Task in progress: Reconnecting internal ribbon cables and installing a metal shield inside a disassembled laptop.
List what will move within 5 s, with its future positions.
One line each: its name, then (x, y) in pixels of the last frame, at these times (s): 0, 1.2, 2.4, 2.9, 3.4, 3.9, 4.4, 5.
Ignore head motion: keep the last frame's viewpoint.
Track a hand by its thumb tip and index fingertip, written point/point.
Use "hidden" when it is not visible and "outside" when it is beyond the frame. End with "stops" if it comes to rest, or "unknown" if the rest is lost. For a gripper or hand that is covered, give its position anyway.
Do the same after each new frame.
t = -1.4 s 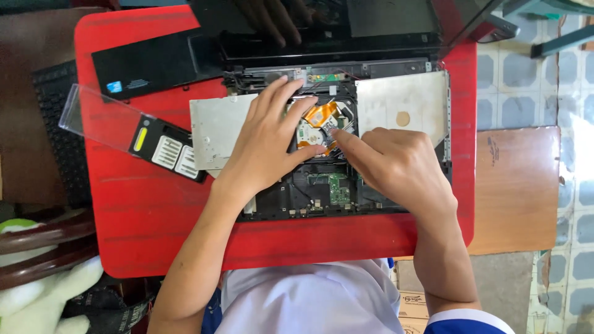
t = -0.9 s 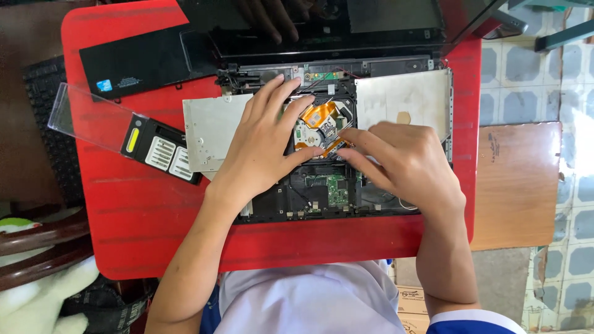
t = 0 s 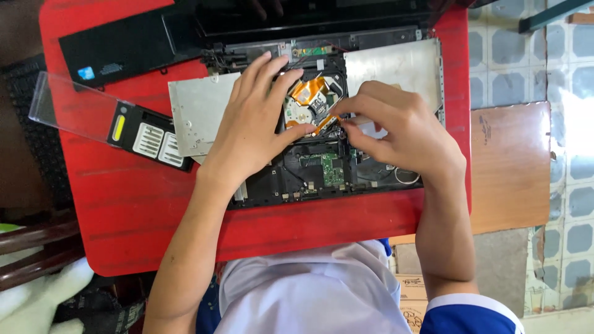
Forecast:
small silver screwdriver: (364, 120) (374, 112) (366, 119) (377, 128) (379, 121) (381, 113) hidden hidden
right hand: (349, 123)/(339, 110) (360, 115)/(350, 104) (352, 121)/(337, 99) (351, 124)/(338, 111) (350, 115)/(344, 100) (365, 109)/(351, 93) (352, 116)/(341, 94) (353, 109)/(347, 85)

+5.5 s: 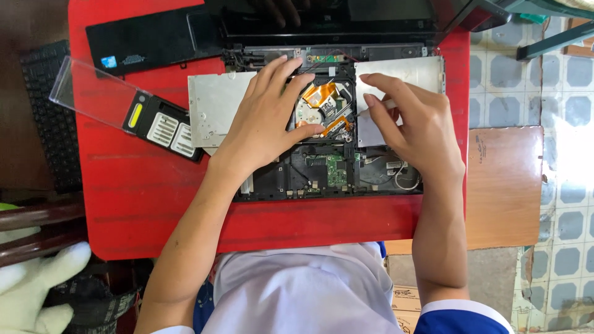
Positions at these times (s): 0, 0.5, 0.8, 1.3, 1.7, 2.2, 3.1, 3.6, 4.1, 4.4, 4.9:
small silver screwdriver: hidden (377, 113) hidden hidden hidden hidden (385, 110) (391, 111) (395, 102) (389, 100) (394, 101)
right hand: (370, 98)/(367, 78) (368, 114)/(355, 83) (365, 107)/(361, 92) (366, 109)/(360, 90) (367, 106)/(363, 85) (369, 107)/(367, 88) (369, 112)/(364, 87) (370, 106)/(360, 91) (371, 94)/(365, 83) stops

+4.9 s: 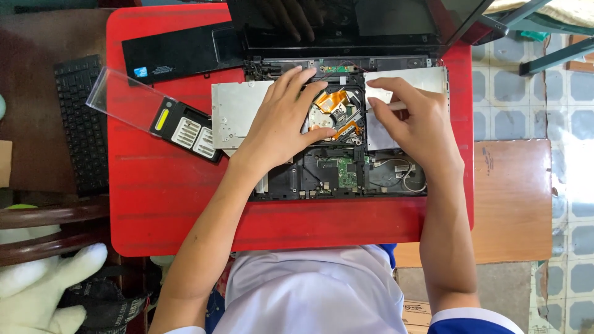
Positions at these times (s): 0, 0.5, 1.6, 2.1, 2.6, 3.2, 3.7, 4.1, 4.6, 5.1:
small silver screwdriver: (397, 106) (397, 104) hidden hidden hidden hidden (380, 129) (381, 128) (379, 127) (370, 126)
right hand: (373, 100)/(371, 87) (380, 99)/(372, 89) (375, 127)/(360, 113) (376, 126)/(364, 113) (357, 126)/(358, 108) (363, 124)/(358, 111) (374, 139)/(356, 126) (368, 135)/(357, 116) (366, 126)/(356, 114) (357, 131)/(350, 92)

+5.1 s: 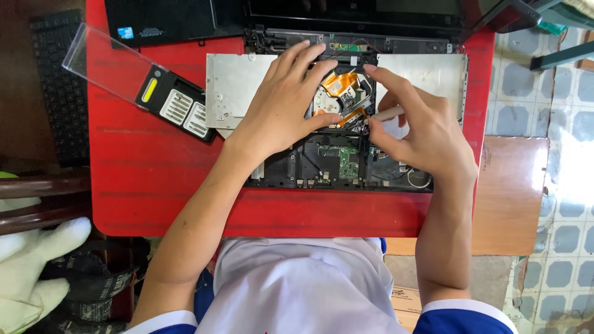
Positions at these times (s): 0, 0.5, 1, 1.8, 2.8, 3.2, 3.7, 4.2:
small silver screwdriver: (389, 114) (401, 112) (393, 119) (388, 118) (405, 119) (400, 116) (374, 119) (370, 119)
right hand: (373, 119)/(371, 75) (383, 116)/(376, 90) (379, 121)/(366, 96) (374, 120)/(364, 101) (382, 118)/(373, 110) (380, 120)/(372, 101) (366, 126)/(354, 102) (362, 124)/(351, 105)

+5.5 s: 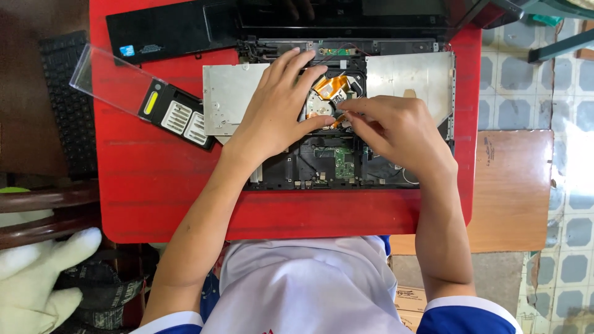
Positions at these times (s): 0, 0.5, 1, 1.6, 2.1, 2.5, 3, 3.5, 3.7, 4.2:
optical drive with orange ribbon cables and metal casing: (319, 103) (323, 103) (321, 103) (325, 100) (325, 91) (324, 99) (322, 98) (326, 92) (326, 93) (325, 111)
small silver screwdriver: hidden hidden (407, 88) (390, 86) (369, 84) (376, 93) (370, 92) hidden hidden hidden
left hand: (332, 119)/(320, 68) (337, 121)/(327, 68) (338, 116)/(328, 53) (337, 109)/(330, 56) (342, 104)/(330, 88) (341, 115)/(331, 97) (342, 123)/(335, 101) (336, 98)/(338, 84) (334, 96)/(336, 81) (338, 113)/(332, 104)
right hand: (354, 116)/(346, 106) (355, 114)/(344, 106) (383, 76)/(385, 49) (373, 81)/(380, 58) (357, 78)/(356, 62) (358, 87)/(359, 71) (361, 87)/(357, 76) (360, 79)/(355, 72) (358, 81)/(355, 72) (357, 83)/(358, 86)

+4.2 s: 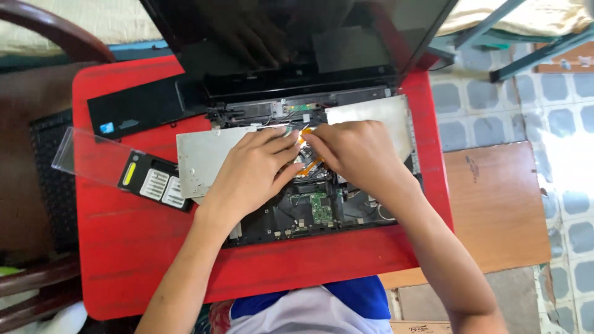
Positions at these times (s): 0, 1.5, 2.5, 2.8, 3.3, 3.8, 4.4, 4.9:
optical drive with orange ribbon cables and metal casing: (292, 157) (296, 148) (297, 155) (297, 149) (294, 151) (290, 142) stops
left hand: (303, 157)/(299, 149) (314, 196)/(295, 160) (306, 182)/(299, 167) (299, 180)/(302, 158) (297, 182)/(296, 125) (298, 172)/(289, 129) (299, 172)/(287, 135) (300, 167)/(282, 132)
right hand: (316, 130)/(319, 133) (322, 131)/(310, 114) (319, 134)/(303, 125) (320, 134)/(310, 120) (320, 134)/(316, 123) (322, 135)/(315, 122) (314, 136)/(306, 123) (356, 105)/(344, 94)

